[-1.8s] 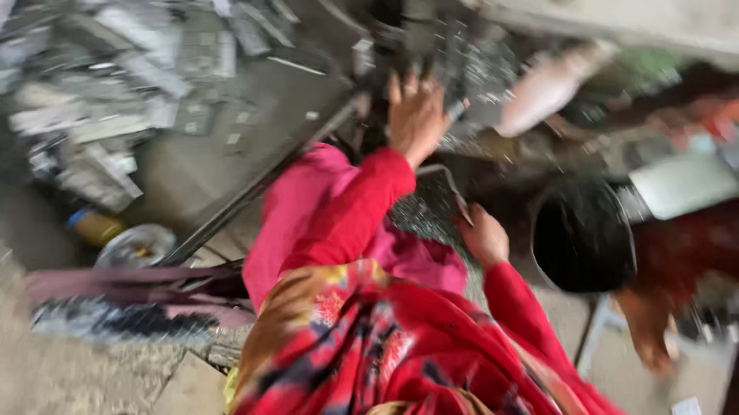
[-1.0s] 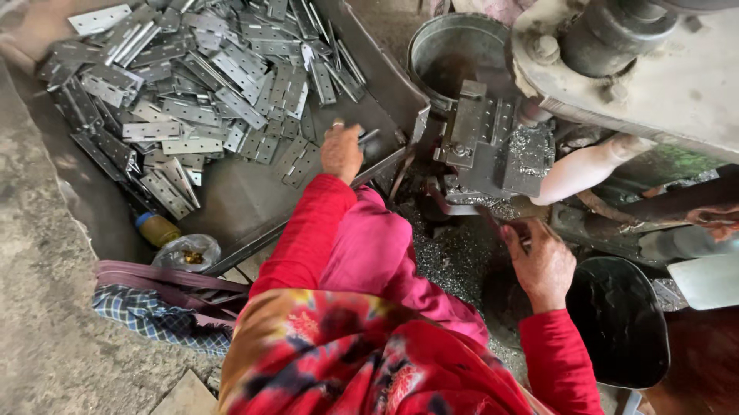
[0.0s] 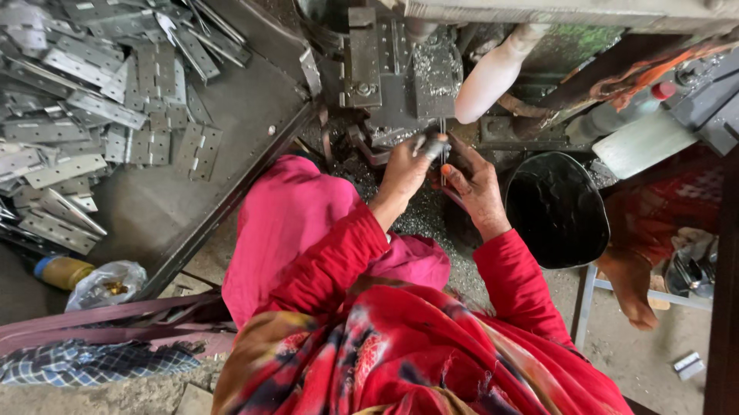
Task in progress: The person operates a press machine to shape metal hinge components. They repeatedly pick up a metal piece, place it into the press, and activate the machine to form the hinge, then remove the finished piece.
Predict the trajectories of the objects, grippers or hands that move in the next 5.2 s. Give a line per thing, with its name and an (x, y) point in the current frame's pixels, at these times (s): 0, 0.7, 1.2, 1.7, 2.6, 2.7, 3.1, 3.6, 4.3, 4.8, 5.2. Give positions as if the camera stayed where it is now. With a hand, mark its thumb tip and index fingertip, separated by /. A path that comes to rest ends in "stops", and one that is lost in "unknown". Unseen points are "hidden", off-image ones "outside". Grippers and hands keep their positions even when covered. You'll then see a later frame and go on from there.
bent metal press lever: (445, 191) (445, 191) (429, 178) (424, 167) (429, 183) (427, 177) (427, 187) (426, 185) (426, 194) (437, 167) (434, 171)
steel hinge: (440, 148) (440, 152) (403, 108) (397, 82) (395, 50) (401, 59) (395, 63) (396, 56) (400, 43) (412, 128) (406, 82)
left hand: (440, 144)/(439, 148) (433, 145)/(436, 144) (415, 134)/(388, 115) (400, 111)/(388, 107) (400, 116)/(395, 94) (399, 119)/(394, 94) (418, 116)/(396, 86) (421, 119)/(395, 86) (430, 101)/(394, 61) (391, 147)/(396, 142) (417, 98)/(410, 89)
right hand: (444, 167)/(447, 138) (460, 165)/(470, 129) (439, 176)/(453, 159) (428, 173)/(443, 157) (423, 197)/(443, 187) (427, 195)/(449, 193) (422, 200)/(441, 199) (425, 202)/(446, 201) (427, 211)/(445, 207) (446, 149)/(459, 140) (445, 151)/(460, 143)

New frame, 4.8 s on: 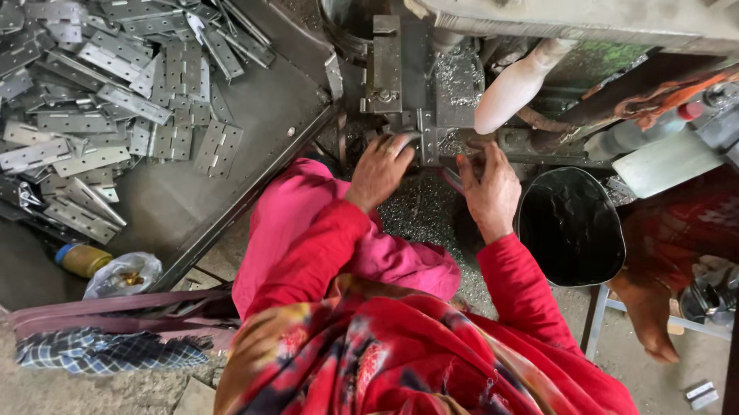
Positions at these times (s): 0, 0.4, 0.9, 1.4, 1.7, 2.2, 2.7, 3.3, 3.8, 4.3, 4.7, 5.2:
bent metal press lever: (450, 179) (448, 182) (445, 176) (444, 187) (438, 205) (439, 200) (439, 196) (426, 188) (429, 192) (452, 203) (449, 176) (450, 190)
steel hinge: (425, 137) (420, 91) (421, 90) (417, 87) (418, 79) (417, 65) (412, 57) (410, 68) (410, 68) (410, 68) (422, 43) hidden
steel hinge: (218, 149) (218, 149) (218, 149) (218, 149) (218, 149) (218, 149) (218, 149) (201, 156) (237, 145) (413, 139) (420, 99) (419, 79)
left hand: (403, 155)/(408, 150) (431, 107)/(424, 98) (425, 112)/(414, 96) (425, 120)/(410, 117) (418, 116)/(413, 107) (430, 113)/(406, 91) (440, 114)/(409, 86) (207, 164)/(178, 151) (241, 139)/(221, 124) (432, 164)/(431, 138) (426, 134)/(415, 130) (418, 127)/(413, 115)
right hand: (459, 160)/(473, 150) (457, 161)/(473, 153) (451, 180)/(471, 166) (445, 205)/(467, 201) (435, 223)/(454, 222) (434, 212)/(454, 212) (438, 214)/(457, 211) (439, 192)/(452, 186) (438, 194)/(451, 188) (449, 199)/(465, 190) (448, 185)/(465, 178) (453, 203)/(474, 203)

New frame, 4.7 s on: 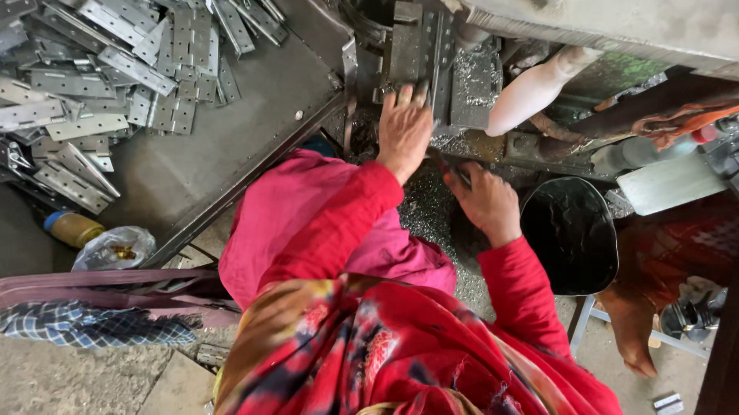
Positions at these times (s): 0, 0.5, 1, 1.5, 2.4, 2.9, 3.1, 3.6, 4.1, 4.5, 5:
bent metal press lever: (450, 169) (449, 185) (451, 177) (448, 177) (458, 184) (447, 172) (446, 193) (447, 201) (441, 199) stops
steel hinge: (430, 90) (431, 70) (430, 53) (432, 47) (457, 90) (433, 92) (432, 85) (434, 77) (427, 68) (431, 64) (432, 53)
left hand: (432, 126)/(421, 122) (424, 119)/(421, 107) (421, 96)/(427, 70) (427, 87)/(421, 71) (463, 101)/(461, 87) (430, 121)/(424, 105) (437, 117)/(421, 105) (430, 107)/(429, 106) (429, 108)/(418, 96) (444, 121)/(413, 93) (459, 107)/(415, 87)
right hand: (449, 179)/(466, 174) (451, 198)/(471, 200) (448, 195)/(467, 188) (451, 193)/(471, 196) (463, 164)/(475, 159) (455, 165)/(473, 150) (444, 205)/(466, 203) (443, 206)/(462, 209) (438, 215)/(458, 215) (439, 209)/(456, 214) (441, 215)/(446, 215)

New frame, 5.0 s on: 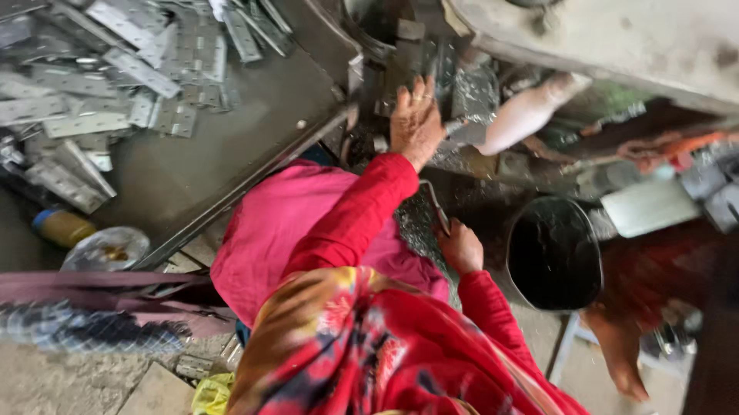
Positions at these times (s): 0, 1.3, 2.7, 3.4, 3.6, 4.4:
bent metal press lever: (439, 213) (442, 171) (446, 189) stops
steel hinge: (439, 67) (434, 75) (438, 41) hidden hidden hidden
steel hinge: hidden (286, 105) (432, 89) (437, 66) (436, 75) (437, 66)
left hand: (462, 121)/(421, 99) (284, 104)/(286, 101) (429, 122)/(424, 114) (457, 116)/(420, 89) (449, 127)/(421, 86) (452, 123)/(423, 78)
right hand: (439, 225)/(443, 226) (467, 178)/(482, 178) (441, 210)/(462, 215) (436, 208)/(455, 214) (439, 211)/(460, 210) (440, 206)/(459, 200)

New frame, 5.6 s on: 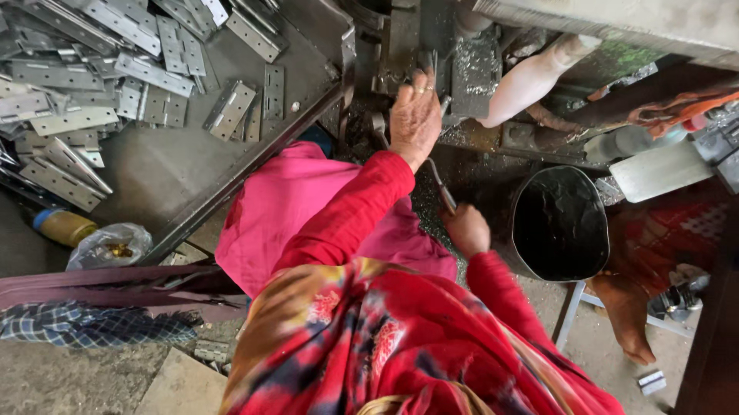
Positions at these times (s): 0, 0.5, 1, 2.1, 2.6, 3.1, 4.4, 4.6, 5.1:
bent metal press lever: (443, 190) (440, 182) (448, 175) (434, 185) (438, 172) (445, 169) (446, 177) (446, 183) (441, 187)
steel hinge: (434, 76) (429, 49) (438, 33) (425, 48) (425, 48) (425, 48) (440, 16) hidden hidden
steel hinge: (231, 110) (231, 110) (231, 110) (231, 110) (235, 96) (241, 94) (436, 70) (436, 58) (434, 49)
left hand: (429, 105)/(423, 90) (425, 86)/(422, 73) (431, 76)/(422, 57) (380, 123)/(382, 102) (232, 103)/(229, 105) (231, 103)/(230, 104) (438, 97)/(426, 76) (431, 92)/(429, 72) (457, 96)/(425, 51)
right hand: (441, 197)/(463, 198) (435, 192)/(454, 195) (436, 189)/(458, 191) (442, 197)/(458, 185) (446, 157)/(462, 155) (456, 160)/(472, 158) (442, 191)/(461, 190) (447, 186)/(467, 189) (436, 202)/(453, 203)

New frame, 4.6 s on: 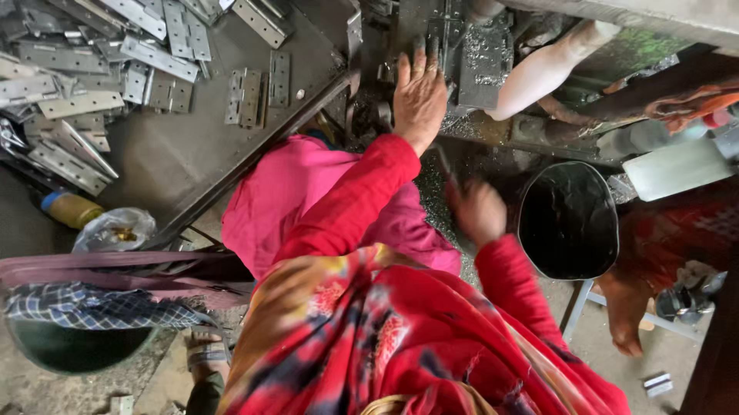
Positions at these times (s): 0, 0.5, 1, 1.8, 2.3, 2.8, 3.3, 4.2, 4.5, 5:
bent metal press lever: (449, 179) (444, 182) (435, 182) (458, 167) (456, 162) (451, 174) (443, 183) (439, 171) (439, 171) (453, 162)
steel hinge: (442, 48) (440, 38) (433, 21) (440, 62) (440, 57) (441, 55) (440, 40) (436, 24) stops
steel hinge: (242, 97) (242, 97) (242, 97) (242, 97) (242, 97) (242, 97) (242, 97) (242, 97) (232, 78) (428, 86)
left hand: (436, 84)/(435, 63) (462, 89)/(431, 40) (455, 77)/(423, 32) (448, 77)/(435, 70) (436, 88)/(426, 68) (434, 89)/(429, 72) (439, 82)/(419, 64) (283, 120)/(271, 104) (230, 89)/(231, 89) (416, 76)/(414, 46)
right hand: (450, 182)/(470, 185) (437, 198)/(455, 199) (424, 196)/(442, 196) (467, 152)/(510, 133) (455, 168)/(482, 158) (450, 179)/(471, 183) (437, 197)/(460, 194) (455, 163)/(502, 143) (453, 152)/(492, 127) (460, 149)/(492, 134)

